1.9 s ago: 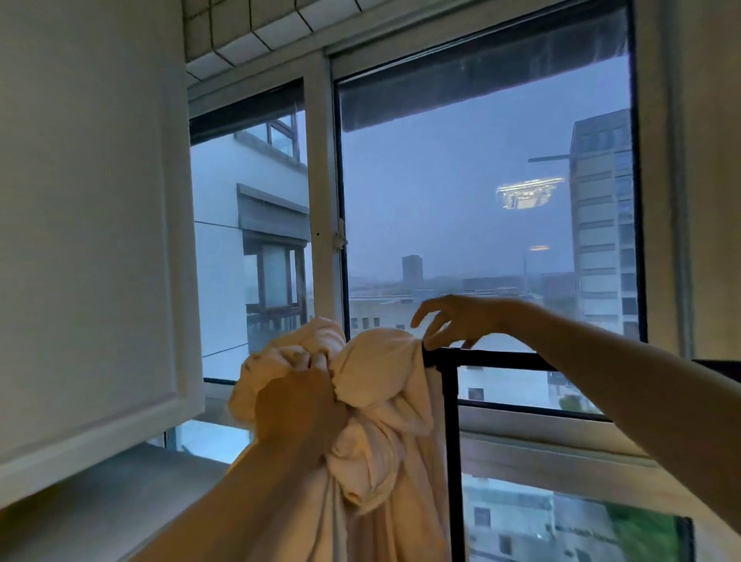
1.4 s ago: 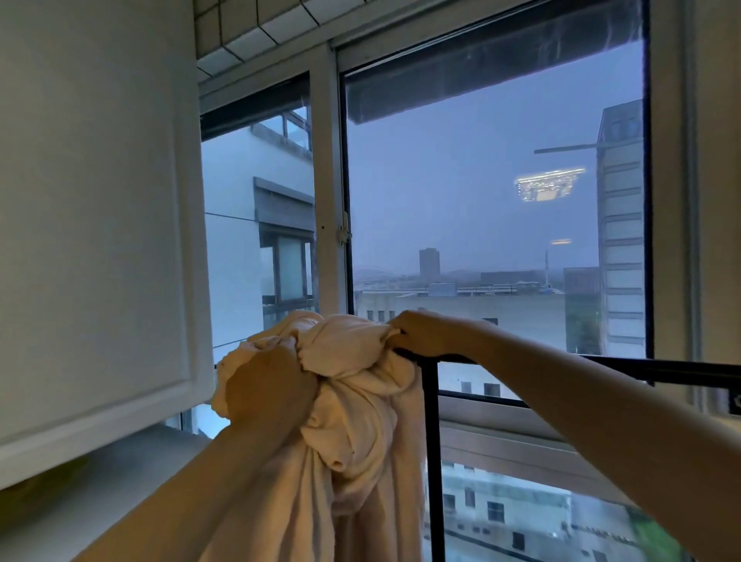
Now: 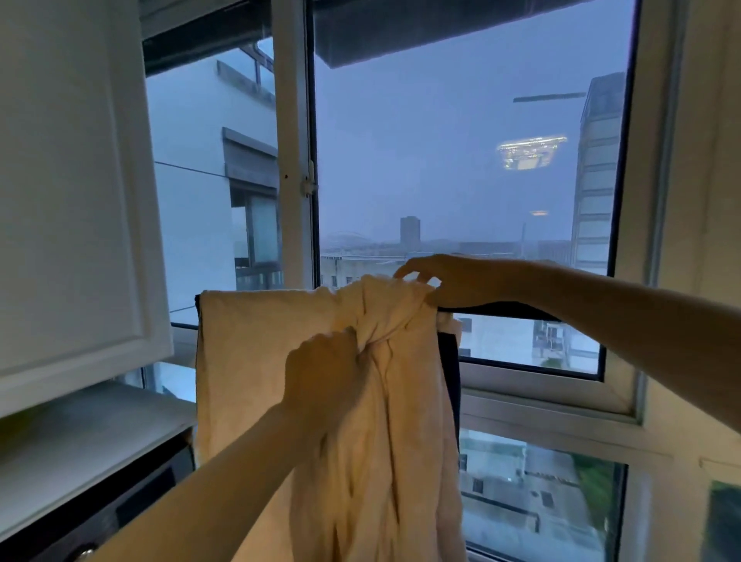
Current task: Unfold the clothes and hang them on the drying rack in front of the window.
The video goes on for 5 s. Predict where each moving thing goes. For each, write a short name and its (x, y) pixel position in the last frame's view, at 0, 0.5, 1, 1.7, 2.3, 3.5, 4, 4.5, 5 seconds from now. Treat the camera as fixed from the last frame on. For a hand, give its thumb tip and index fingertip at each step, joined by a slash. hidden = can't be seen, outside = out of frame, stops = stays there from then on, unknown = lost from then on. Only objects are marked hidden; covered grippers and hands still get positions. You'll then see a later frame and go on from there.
pale pink sheet with dark trim: (370, 429) (337, 429) (300, 407) (279, 403) (260, 392) (218, 465) (221, 458) (254, 403) (263, 379)
left hand: (368, 340)/(351, 361) (319, 318)/(314, 340) (233, 323)/(212, 313) (221, 319)/(206, 324) (205, 287)/(211, 293) (232, 357)/(252, 359) unknown
right hand: (425, 290)/(408, 281) (370, 279)/(382, 280) (332, 289)/(357, 284) (363, 316)/(388, 289) (324, 273)/(338, 258) (259, 354)/(292, 353) (273, 310)/(301, 280) (306, 264)/(309, 257) (298, 279)/(318, 279)

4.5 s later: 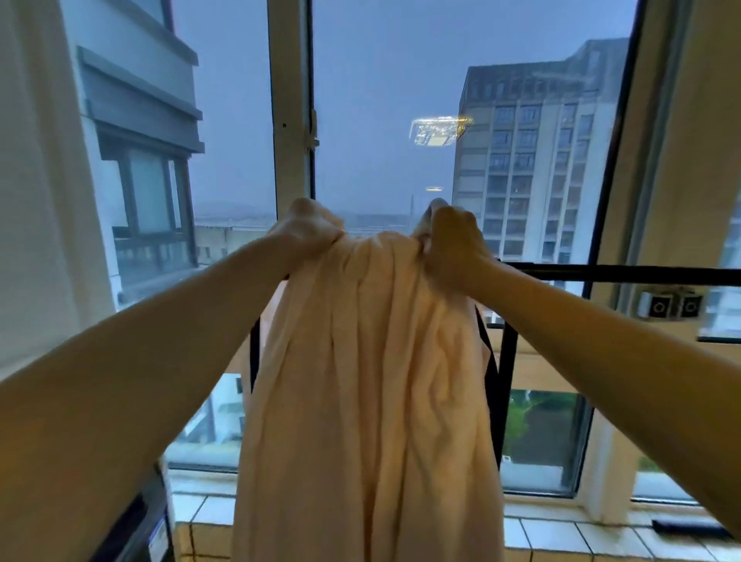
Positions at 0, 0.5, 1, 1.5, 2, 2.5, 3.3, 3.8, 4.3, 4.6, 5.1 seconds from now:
pale pink sheet with dark trim: (370, 394) (361, 366) (311, 384) (351, 380) (336, 391) (332, 400) (328, 438) (327, 458) (311, 444) (323, 434) (261, 398)
left hand: (339, 230)/(331, 242) (353, 240)/(342, 260) (274, 249)/(283, 266) (323, 255)/(303, 257) (325, 260)/(340, 260) (335, 294)/(348, 266) (347, 352)/(354, 342) (337, 386)/(339, 382) (339, 354)/(341, 345) (330, 343)/(327, 341) (289, 291)/(285, 277)
right hand: (426, 231)/(427, 223) (395, 249)/(412, 249) (269, 273)/(310, 253) (374, 252)/(380, 247) (340, 259)/(361, 269) (363, 305)/(388, 261) (348, 361)/(382, 352) (361, 351)/(379, 325) (315, 378)/(333, 370) (332, 407)/(365, 400) (281, 310)/(288, 272)

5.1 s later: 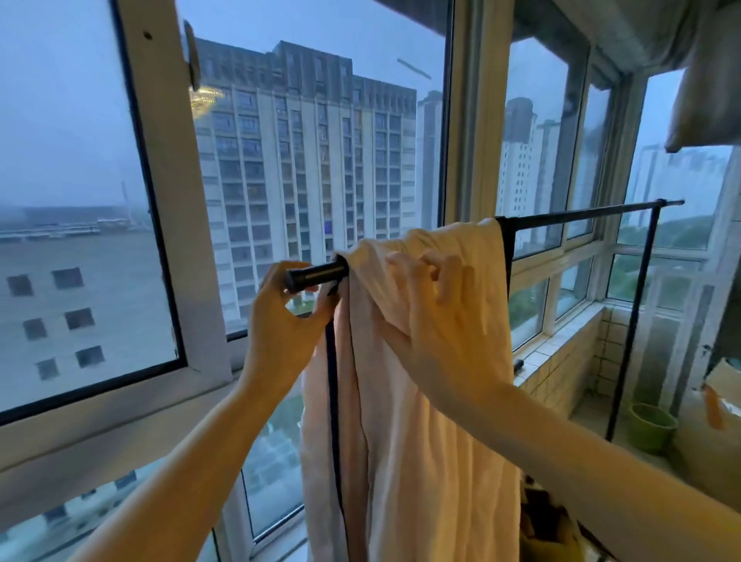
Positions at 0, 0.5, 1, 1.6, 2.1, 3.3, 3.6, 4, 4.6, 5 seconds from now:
pale pink sheet with dark trim: (411, 435) (410, 382) (395, 381) (406, 370) (406, 363) (421, 361) (440, 344) (481, 331) (490, 353) (489, 364)
left hand: (339, 290)/(320, 274) (312, 281)/(316, 275) (307, 249)/(307, 243) (299, 282)/(301, 264) (299, 260)/(306, 263) (318, 263)/(320, 260) (337, 272)/(347, 261) (374, 272)/(378, 262) (354, 262)/(324, 264) (329, 246)/(330, 273)
right hand: (377, 313)/(397, 257) (389, 216)/(388, 220) (298, 275)/(327, 268) (356, 237)/(356, 242) (344, 239)/(346, 254) (368, 246)/(343, 248) (373, 251)/(356, 253) (432, 222)/(423, 222) (450, 219)/(438, 227) (431, 235)/(415, 237)

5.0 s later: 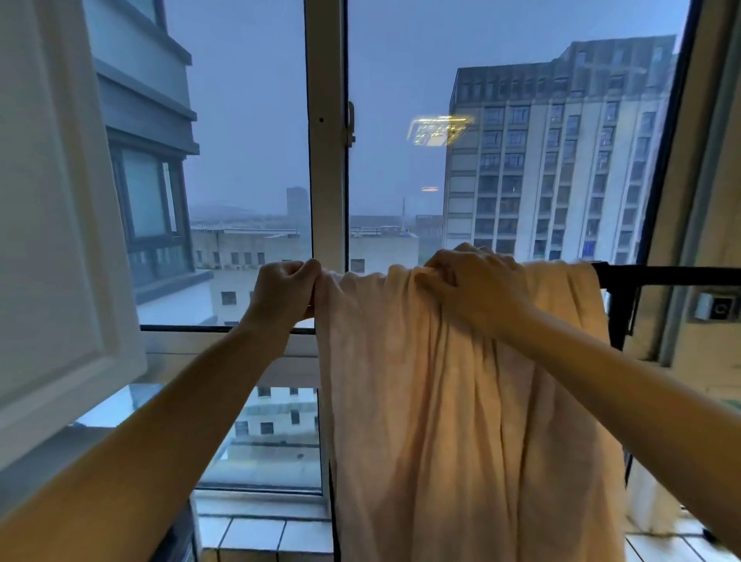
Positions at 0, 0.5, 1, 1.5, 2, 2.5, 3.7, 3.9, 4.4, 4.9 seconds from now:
pale pink sheet with dark trim: (463, 417) (431, 382) (431, 384) (437, 368) (440, 378) (472, 376) (499, 385) (536, 378) (526, 402) (514, 406)
left hand: (318, 266)/(324, 285) (311, 249)/(321, 248) (313, 244)/(311, 241) (328, 251)/(328, 249) (346, 276)/(328, 271) (411, 267)/(410, 266) (404, 287)/(415, 284) (424, 277)/(424, 284) (415, 278)/(414, 278) (413, 272)/(401, 279)
right hand: (419, 269)/(426, 269) (390, 269)/(386, 272) (424, 273)/(416, 276) (384, 263)/(385, 263) (408, 267)/(403, 270) (480, 266)/(466, 262) (583, 201)/(564, 194) (649, 191)/(652, 184) (585, 255)/(599, 242) (459, 272)/(455, 285)

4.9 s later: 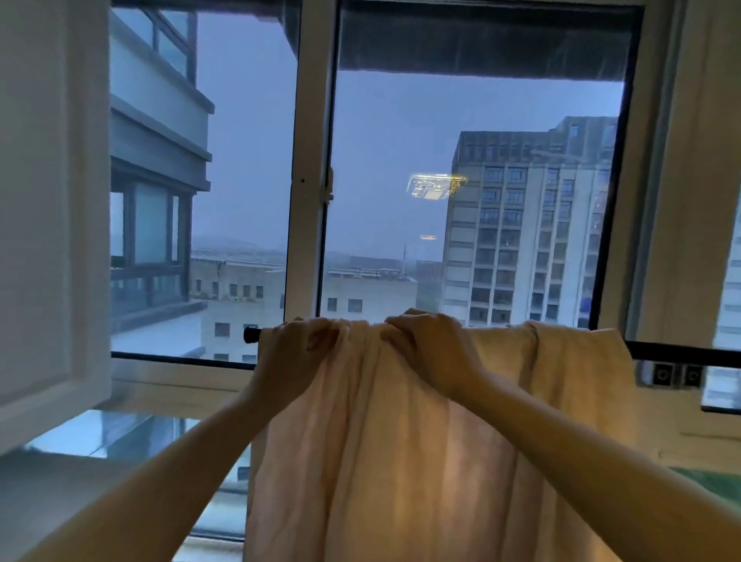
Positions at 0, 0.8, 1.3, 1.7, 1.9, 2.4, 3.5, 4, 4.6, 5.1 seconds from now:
pale pink sheet with dark trim: (423, 452) (435, 474) (430, 460) (436, 451) (437, 448) (449, 436) (446, 440) (418, 448) (444, 440) (515, 452)
left hand: (342, 322)/(339, 327) (319, 342)/(334, 321) (300, 317)/(303, 305) (330, 324)/(325, 325) (346, 314)/(341, 321) (371, 309)/(372, 310) (435, 327)/(433, 329) (424, 336)/(441, 323) (438, 331)/(439, 329) (489, 330)/(475, 333)
right hand: (384, 325)/(385, 336) (433, 325)/(440, 318) (375, 324)/(376, 330) (411, 326)/(415, 318) (424, 322)/(428, 324) (510, 299)/(514, 298) (574, 343)/(626, 321) (464, 340)/(553, 298) (579, 276)/(578, 275) (678, 334)/(688, 338)

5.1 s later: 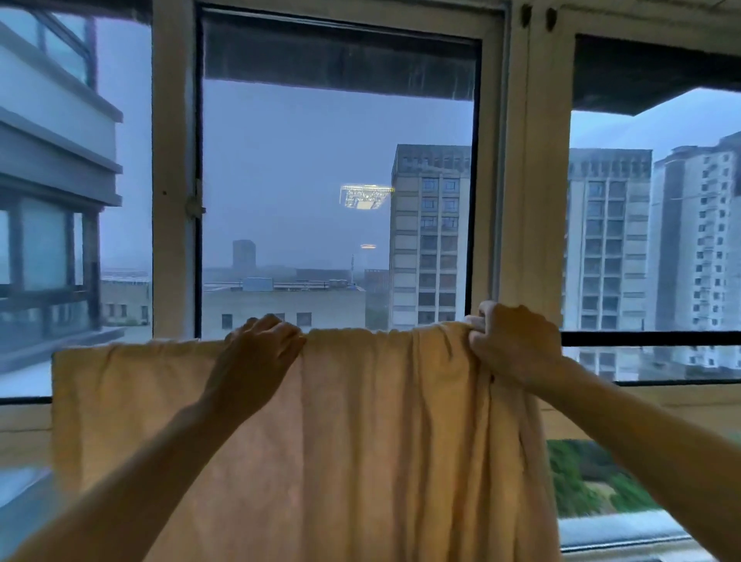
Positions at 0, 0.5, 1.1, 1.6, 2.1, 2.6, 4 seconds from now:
pale pink sheet with dark trim: (324, 452) (343, 456) (333, 449) (339, 433) (340, 411) (358, 417) (446, 414)
left hand: (302, 335)/(300, 339) (286, 338)/(289, 337) (245, 319)/(246, 322) (361, 327)/(363, 327) (350, 317)/(352, 320) (349, 315)/(353, 318) (465, 325)/(442, 328)
right hand: (470, 323)/(479, 326) (371, 334)/(372, 331) (343, 313)/(347, 318) (385, 341)/(386, 322) (423, 310)/(420, 312) (491, 318)/(489, 320) (506, 328)/(496, 324)

